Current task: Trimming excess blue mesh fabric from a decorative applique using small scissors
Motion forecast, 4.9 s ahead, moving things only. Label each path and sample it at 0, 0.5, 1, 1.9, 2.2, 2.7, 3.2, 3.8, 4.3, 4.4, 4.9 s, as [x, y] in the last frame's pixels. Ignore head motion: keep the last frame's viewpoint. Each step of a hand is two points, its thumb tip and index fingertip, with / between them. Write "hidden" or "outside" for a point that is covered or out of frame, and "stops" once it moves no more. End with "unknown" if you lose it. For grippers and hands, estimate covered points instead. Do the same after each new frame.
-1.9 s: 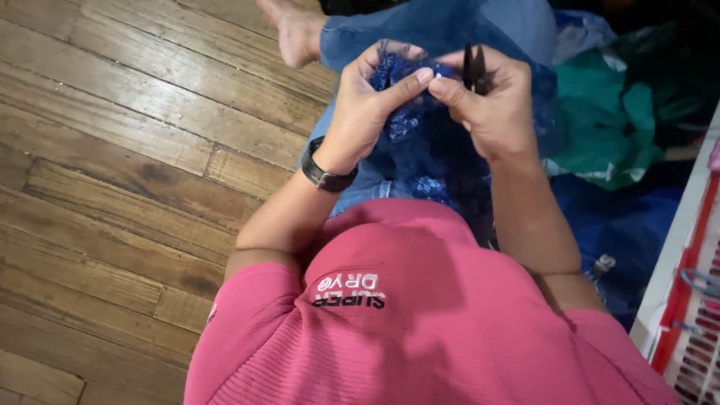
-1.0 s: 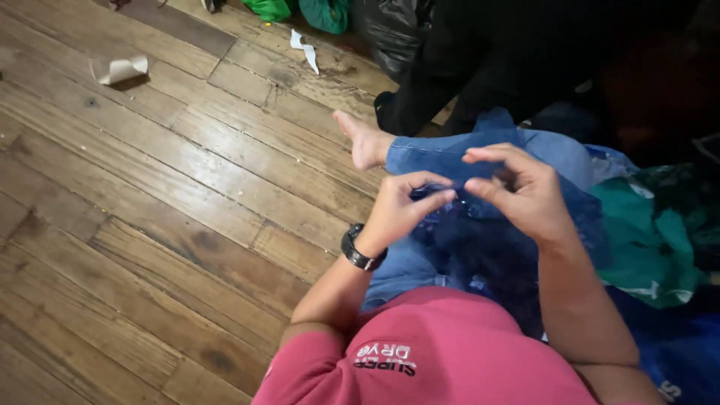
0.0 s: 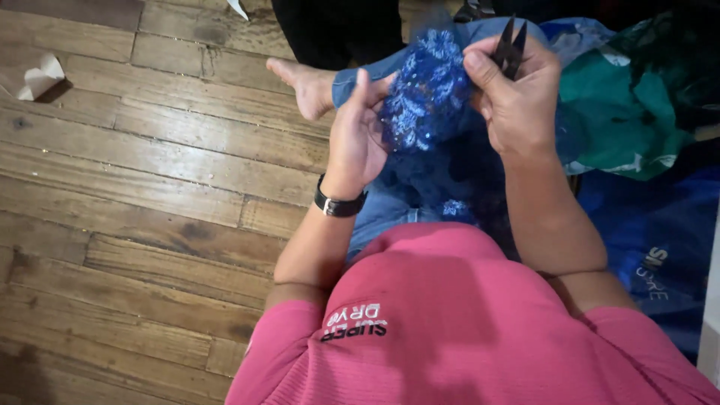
blue sequined lace applique: [425, 90] [435, 91] [422, 98] [435, 86] [436, 80] [431, 72] [384, 94] [415, 119] [417, 111] [422, 107] [418, 105]
small black thread snips: [509, 51] [518, 51] [518, 58] [513, 45] hidden hidden hidden [487, 56] [483, 47] [477, 56] [446, 97]
left hand: [366, 76]/[402, 75] [416, 111]/[408, 75] [389, 91]/[394, 71] [410, 121]/[392, 65] [401, 116]/[383, 64] [384, 95]/[378, 66] [367, 86]/[404, 52] [396, 112]/[404, 85] [394, 111]/[402, 95] [396, 114]/[411, 96] [392, 112]/[397, 98]
right hand: [467, 52]/[471, 54] [477, 50]/[482, 53] [503, 46]/[476, 50] [470, 45]/[501, 11] [491, 33]/[509, 9] [485, 27]/[514, 0] [391, 165]/[373, 156] [453, 63]/[449, 63] [446, 47]/[461, 43] [449, 41]/[466, 31] [459, 43]/[463, 51]

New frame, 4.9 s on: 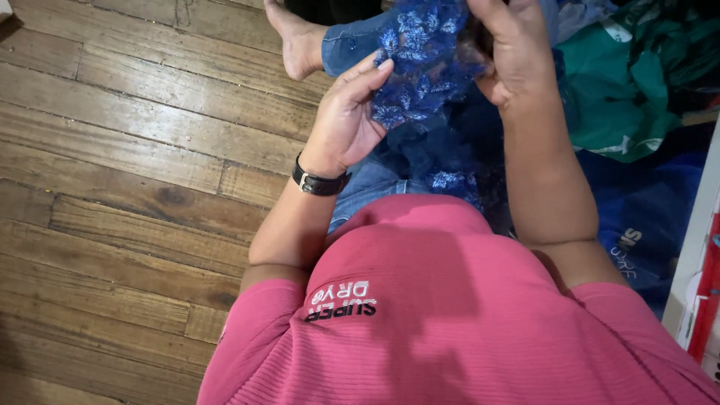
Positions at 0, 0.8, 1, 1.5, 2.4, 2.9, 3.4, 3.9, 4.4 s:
blue sequined lace applique: [419, 62] [384, 62] [379, 63] [388, 66] [391, 65] [395, 66] [390, 69] [406, 104] [409, 111]
small black thread snips: [450, 54] [399, 117] [407, 153] [501, 55] [487, 46] [479, 56] [472, 68] [467, 74] [476, 64]
left hand: [390, 68]/[397, 52] [380, 63]/[398, 20] [356, 50]/[390, 29] [355, 48]/[405, 33] [333, 37]/[406, 15] [369, 41]/[398, 28] [371, 28]/[386, 8] [388, 55]/[402, 53] [385, 52]/[394, 60]
right hand: outside/[472, 2] [402, 113]/[389, 102] [398, 143]/[382, 121] [464, 42]/[465, 45] [450, 49]/[462, 60] [445, 58]/[455, 67] [443, 68]/[451, 55] [432, 70]/[434, 61] [440, 62]/[446, 69]

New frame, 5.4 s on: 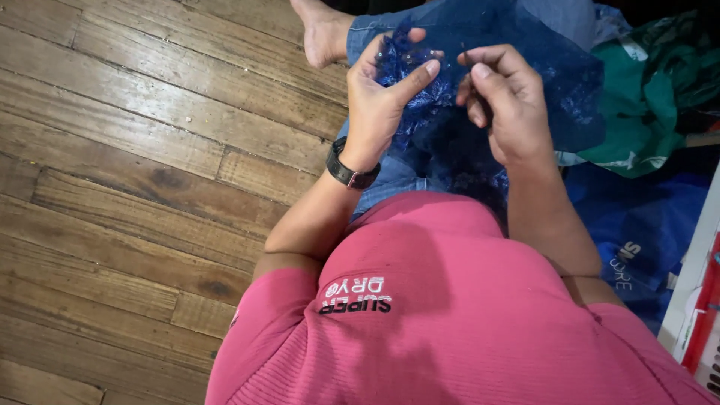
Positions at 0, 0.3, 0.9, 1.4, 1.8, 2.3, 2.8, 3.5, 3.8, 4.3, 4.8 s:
blue sequined lace applique: [414, 88] [413, 89] [414, 90] [416, 93] [415, 95] [418, 80] [443, 108] [484, 83] [481, 57] [454, 63] [454, 66]
small black thread snips: [477, 92] [464, 77] [455, 75] [467, 81] [484, 82] [499, 75] [469, 101] [537, 59] [548, 37] [534, 36] [519, 45]
left hand: [438, 67]/[422, 37] [432, 63]/[415, 38] [437, 70]/[416, 40] [440, 75]/[420, 42] [445, 79]/[423, 41] [431, 56]/[426, 22] [448, 75]/[459, 55] [457, 86]/[463, 68] [444, 64]/[443, 54] [432, 56]/[423, 38] [432, 60]/[420, 5]
right hand: [477, 68]/[469, 58] [455, 78]/[453, 65] [452, 80]/[449, 67] [460, 81]/[454, 75] [465, 78]/[459, 74] [477, 71]/[485, 42] [442, 104]/[451, 97] [499, 56]/[518, 59] [509, 34]/[526, 42] [503, 38]/[507, 26] [480, 50]/[494, 46]

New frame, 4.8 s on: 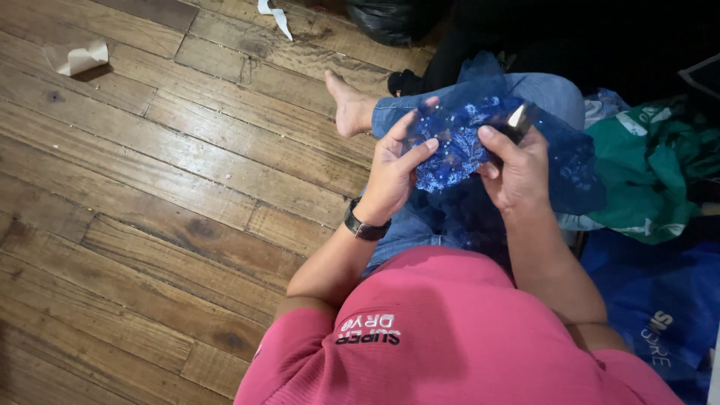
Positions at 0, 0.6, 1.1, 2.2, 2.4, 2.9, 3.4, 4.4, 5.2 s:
blue sequined lace applique: [459, 142] [472, 125] [471, 126] [465, 134] [469, 134] [467, 139] [471, 135] [442, 159] [430, 140]
small black thread snips: [514, 126] [537, 124] [525, 125] [512, 133] [529, 133] [546, 125] [548, 126] [539, 146] [487, 124]
left hand: [440, 137]/[429, 98] [433, 136]/[413, 91] [435, 134]/[425, 96] [427, 120]/[428, 114] [421, 122]/[427, 116] [402, 111]/[441, 108] [380, 112]/[438, 104] [436, 147]/[447, 126] [440, 138]/[437, 119]
right hand: [482, 129]/[493, 126] [503, 115]/[515, 123] [492, 118]/[503, 132] [485, 132]/[496, 131] [499, 133]/[510, 129] [512, 120]/[526, 126] [516, 116]/[529, 118] [504, 129]/[516, 110] [455, 121]/[457, 125]

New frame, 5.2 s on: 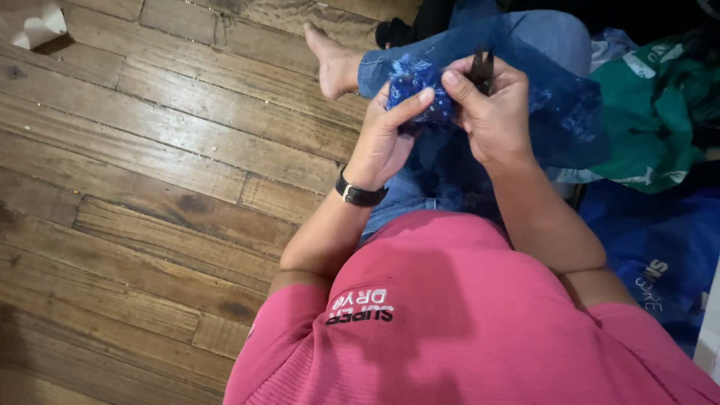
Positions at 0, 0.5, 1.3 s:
blue sequined lace applique: [419, 96] [399, 98] [406, 99]
small black thread snips: [481, 73] [473, 86] [474, 87]
left hand: [430, 92]/[426, 70] [416, 90]/[401, 72] [425, 93]/[405, 68]
right hand: [445, 72]/[448, 76] [445, 91]/[448, 70] [452, 93]/[443, 81]

